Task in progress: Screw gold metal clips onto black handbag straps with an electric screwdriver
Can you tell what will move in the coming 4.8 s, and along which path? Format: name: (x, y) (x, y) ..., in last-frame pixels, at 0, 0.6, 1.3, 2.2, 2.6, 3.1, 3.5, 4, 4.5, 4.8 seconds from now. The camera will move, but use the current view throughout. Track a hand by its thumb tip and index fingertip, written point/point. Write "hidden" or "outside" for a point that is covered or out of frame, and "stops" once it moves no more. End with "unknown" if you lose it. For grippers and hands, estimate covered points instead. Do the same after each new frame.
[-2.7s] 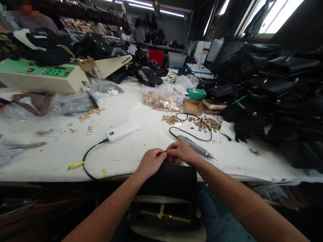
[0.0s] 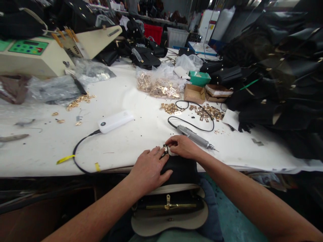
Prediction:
black handbag: (170, 192) (170, 191) (173, 187) (176, 169) (170, 180) (170, 192) stops
gold metal backing plate: hidden hidden hidden hidden (191, 119) (166, 147) stops
right hand: (170, 149)/(166, 147) (169, 151)/(166, 146) (169, 152)/(166, 145) (202, 120)/(201, 117) (192, 120)/(191, 121) (166, 145)/(167, 145) stops

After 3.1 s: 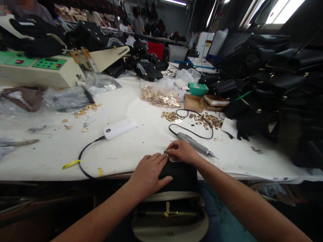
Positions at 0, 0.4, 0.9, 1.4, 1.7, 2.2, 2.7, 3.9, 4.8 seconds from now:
black handbag: (171, 198) (170, 198) (170, 197) (170, 197) (170, 197) (170, 196) (170, 196) (175, 179) hidden
gray electric screwdriver: (195, 145) (195, 145) (195, 145) (195, 145) (195, 145) (195, 145) (195, 145) (195, 145) (239, 124)
right hand: (168, 152)/(168, 152) (168, 153)/(167, 153) (167, 153)/(168, 153) (168, 152)/(167, 153) (166, 152)/(167, 154) (167, 153)/(167, 154) (168, 152)/(167, 154) (169, 149)/(167, 147) (236, 123)/(232, 125)

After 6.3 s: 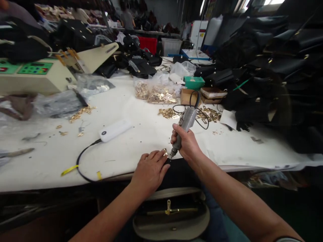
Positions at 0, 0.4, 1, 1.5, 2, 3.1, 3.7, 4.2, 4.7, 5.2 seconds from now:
black handbag: (172, 196) (170, 197) (170, 197) (170, 197) (170, 196) (169, 196) (169, 196) (174, 194) (175, 174) (174, 180)
gray electric screwdriver: (184, 130) (176, 131) (178, 132) (179, 132) (180, 131) (169, 126) (165, 128) (176, 125) (242, 121) (257, 113)
right hand: (175, 124)/(177, 130) (166, 127)/(169, 132) (169, 127)/(171, 132) (169, 128)/(171, 133) (170, 126)/(173, 132) (156, 128)/(159, 133) (153, 134)/(158, 138) (160, 127)/(163, 132) (231, 115)/(226, 124) (249, 107)/(244, 116)

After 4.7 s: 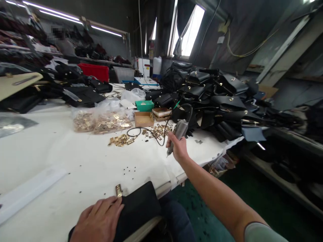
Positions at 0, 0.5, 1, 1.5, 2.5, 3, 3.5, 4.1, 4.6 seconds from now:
black handbag: (134, 216) (132, 227) (131, 239) outside outside outside outside outside outside
gray electric screwdriver: (177, 136) (189, 126) (187, 127) (143, 158) (131, 165) (131, 165) (130, 165) (130, 166) (132, 163)
right hand: (169, 133)/(170, 141) (183, 122)/(184, 129) (181, 123)/(182, 130) (133, 154)/(136, 161) (116, 167)/(121, 178) (116, 168)/(120, 179) (114, 169)/(119, 180) (114, 171)/(118, 183) (117, 165)/(121, 176)

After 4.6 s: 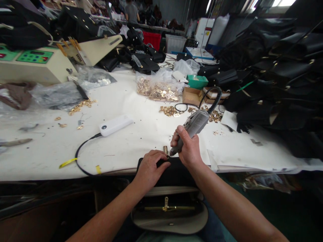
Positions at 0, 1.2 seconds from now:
gray electric screwdriver: (191, 130) (167, 129)
right hand: (178, 127)/(177, 138) (155, 137)/(161, 142)

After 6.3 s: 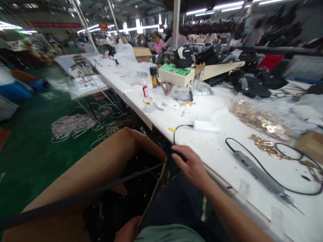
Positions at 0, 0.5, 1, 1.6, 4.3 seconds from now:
large cardboard box: (101, 192) hidden hidden (82, 202) (119, 153)
right hand: (175, 157)/(172, 152) (180, 179)/(177, 181) (166, 192)/(159, 173) (121, 191)/(110, 180) (190, 130)/(190, 126)

